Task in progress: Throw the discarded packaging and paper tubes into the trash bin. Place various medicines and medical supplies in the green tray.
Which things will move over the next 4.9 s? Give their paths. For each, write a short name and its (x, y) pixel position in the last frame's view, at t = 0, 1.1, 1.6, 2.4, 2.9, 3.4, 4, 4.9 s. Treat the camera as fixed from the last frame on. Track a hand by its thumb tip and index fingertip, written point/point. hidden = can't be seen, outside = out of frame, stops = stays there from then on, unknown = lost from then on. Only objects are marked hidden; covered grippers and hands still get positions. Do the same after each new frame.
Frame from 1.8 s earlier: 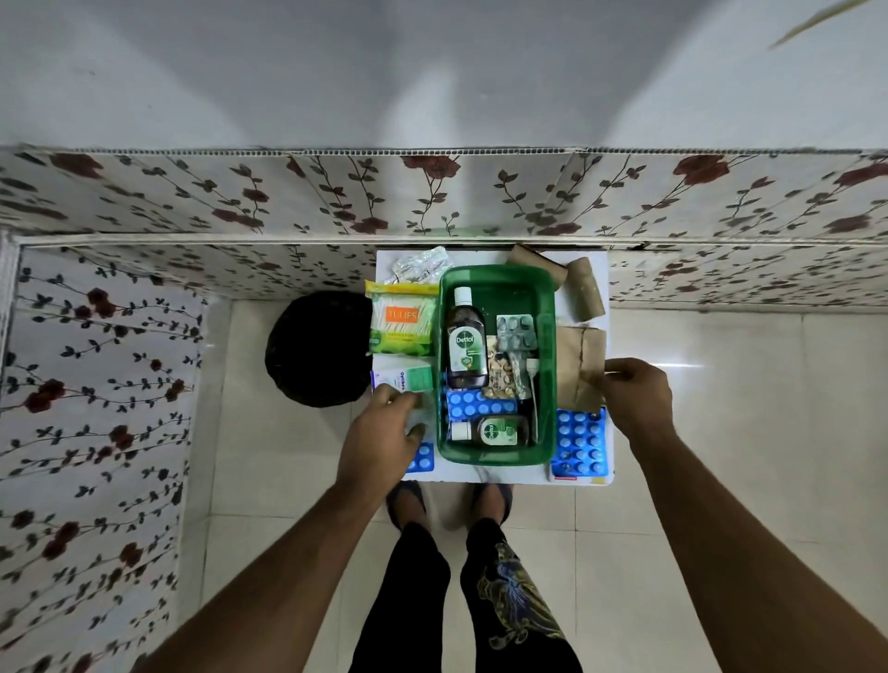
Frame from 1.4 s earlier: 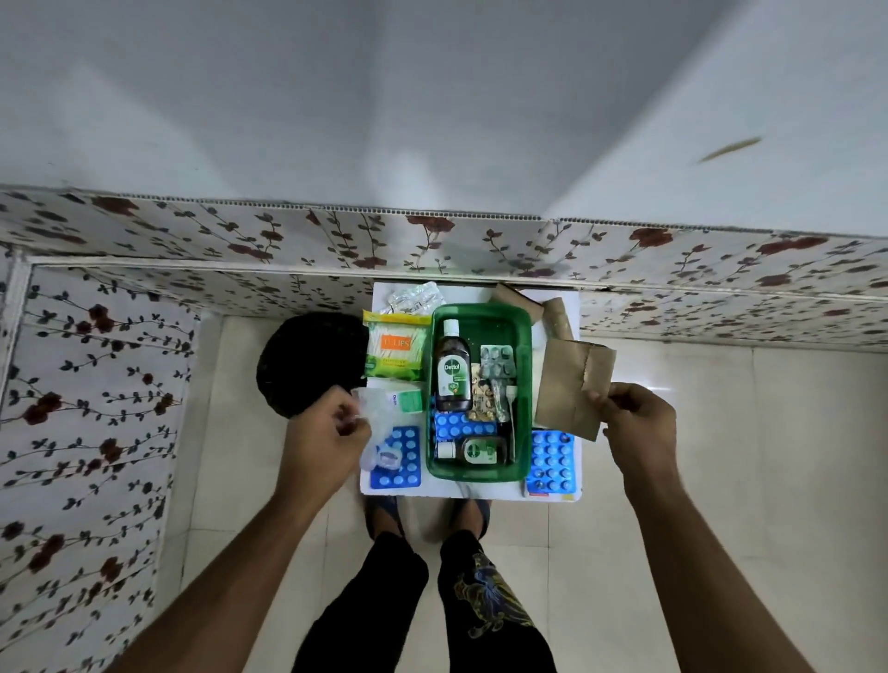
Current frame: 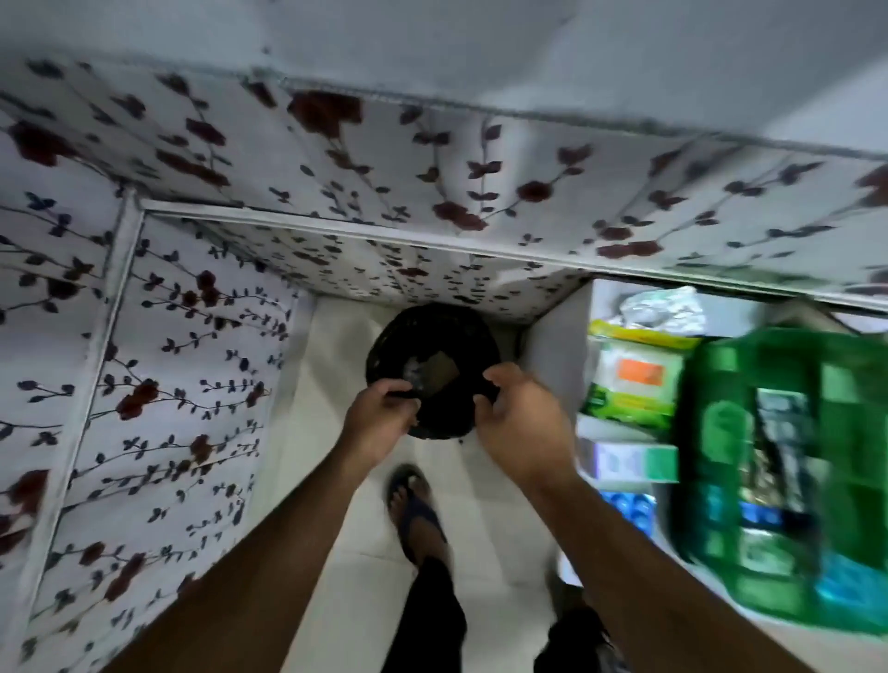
white and green medicine box: (631, 462) (646, 464) outside outside stops
white ointment tube: hidden outside outside (861, 411) (853, 421) stops
white gauze roll: hidden outside outside hidden hidden outside outside (760, 403)
left hand: (414, 405)/(410, 391) (630, 500)/(621, 445) outside (702, 415)/(721, 401) (649, 479)/(659, 451) (645, 582)/(651, 524) (885, 483)/(863, 431) (674, 438)/(682, 424)
right hand: (481, 397)/(485, 372) outside outside (868, 449)/(868, 439) outside (864, 479)/(879, 477) outside (791, 418)/(773, 416)

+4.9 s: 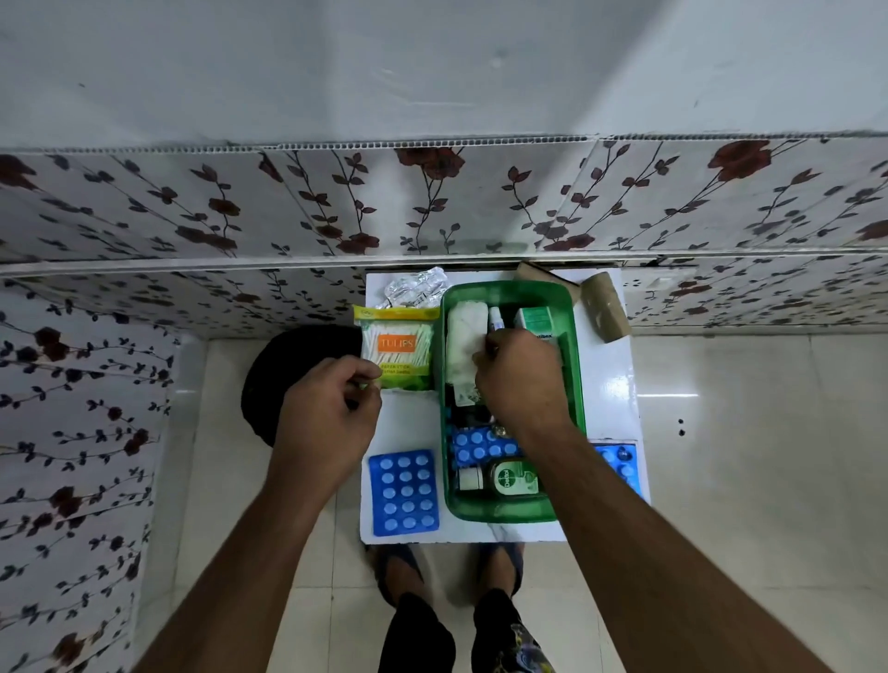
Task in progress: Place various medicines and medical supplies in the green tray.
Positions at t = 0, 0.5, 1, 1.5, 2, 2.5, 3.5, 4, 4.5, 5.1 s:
Tulips cotton buds packet: (397, 347) (397, 350) (391, 354) (521, 436) (534, 461) (513, 453) stops
brown bandage roll: (605, 307) (599, 305) (605, 300) (648, 341) (608, 350) (510, 326) (507, 348) (507, 348) hidden hidden
blue pill blister pack: (404, 491) (404, 491) (404, 491) (404, 491) (404, 491) (404, 491) (385, 496) (446, 419) (540, 364) (545, 338)
blue pill blister pack: (620, 465) (620, 465) (620, 465) (620, 465) (620, 465) (620, 465) (613, 493) (634, 489) (663, 455) (493, 344)
left hand: (375, 386)/(382, 374) (394, 357)/(349, 340) (400, 366)/(355, 352) (537, 451)/(512, 399) (504, 457)/(509, 426) (393, 397)/(400, 378) (384, 499)/(353, 485) (430, 416)/(430, 361) (521, 359)/(516, 304) (384, 366)/(395, 344)
right hand: (486, 357)/(482, 358) (617, 289)/(629, 286) (616, 304)/(616, 334) (654, 343)/(650, 338) (603, 351)/(595, 353) (502, 340)/(515, 342) (630, 494)/(646, 485) (652, 495)/(659, 482) (681, 466)/(689, 441) (509, 344)/(522, 310)

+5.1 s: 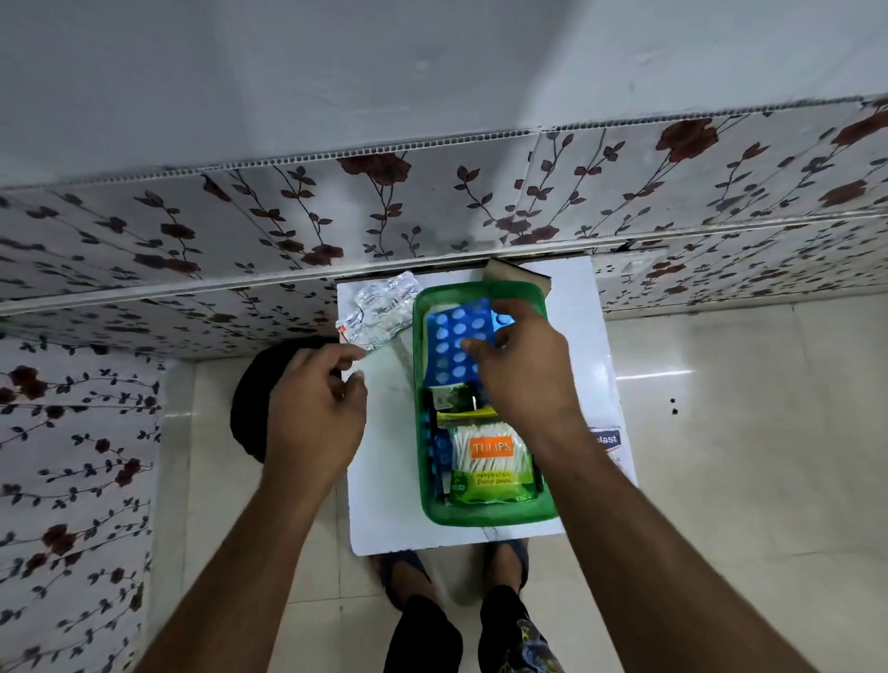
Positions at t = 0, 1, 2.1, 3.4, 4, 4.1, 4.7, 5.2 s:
brown bandage roll with dark edge: (518, 276) (503, 270) (593, 345) (486, 407) (486, 407) (486, 407) (486, 407) hidden
silver foil pill strips: (379, 311) (384, 304) (514, 470) stops
Hansaplast plaster packet: (609, 447) (609, 447) (609, 447) (605, 469) (471, 347) (456, 341) stops
Hansaplast plaster packet: hidden hidden hidden (657, 482) (657, 482) (657, 482) (656, 454) (464, 440)
left hand: (354, 375)/(363, 352) (390, 340)/(359, 285) (494, 484)/(506, 423) (587, 369)/(605, 362) (463, 340)/(435, 263) (451, 341)/(429, 273) (454, 347)/(437, 311) (383, 369)/(382, 343)
right hand: (476, 341)/(486, 305) (517, 276)/(513, 274) (596, 354)/(593, 344) (622, 459)/(632, 456) (638, 402)/(649, 386) (611, 442)/(643, 416) (673, 440)/(672, 434) (477, 430)/(489, 409)

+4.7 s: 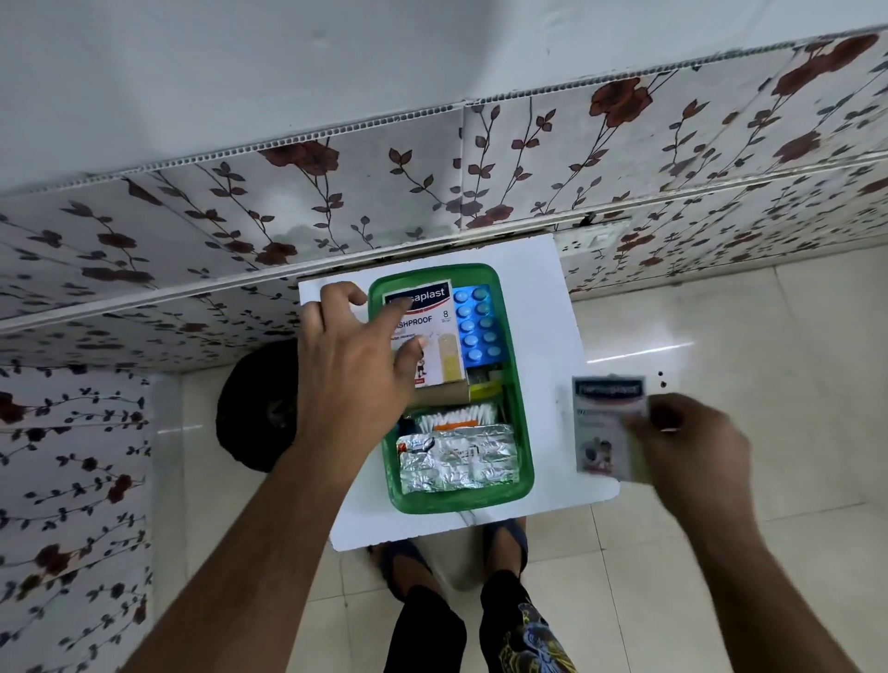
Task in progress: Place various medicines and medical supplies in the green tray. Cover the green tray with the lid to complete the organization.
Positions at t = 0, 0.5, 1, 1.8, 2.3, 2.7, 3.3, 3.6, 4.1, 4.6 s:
Hansaplast plaster packet: (612, 429) (425, 431) (431, 436) (431, 436) hidden hidden hidden hidden hidden hidden
green plastic tray: (450, 389) (450, 389) (450, 389) (496, 369) (490, 371) (490, 371) hidden hidden hidden hidden
green lid with yellow label: hidden hidden hidden (347, 389) (413, 384) (425, 389) (432, 389) stops
left hand: (408, 338)/(390, 303) (340, 366)/(337, 340) (368, 400)/(372, 389) (325, 389)/(312, 376) (482, 403)/(446, 343) (368, 359)/(320, 336) (366, 257)/(388, 270) (369, 256)/(384, 297) (370, 255)/(394, 284) (414, 490)/(400, 441)
right hand: (638, 413)/(637, 408) (438, 420)/(449, 397) (504, 406)/(512, 375) (570, 397)/(553, 389) (525, 394)/(506, 398) (512, 379)/(505, 362) (470, 253)/(453, 264) (472, 252)/(454, 273) (473, 251)/(454, 269) (473, 474)/(481, 400)

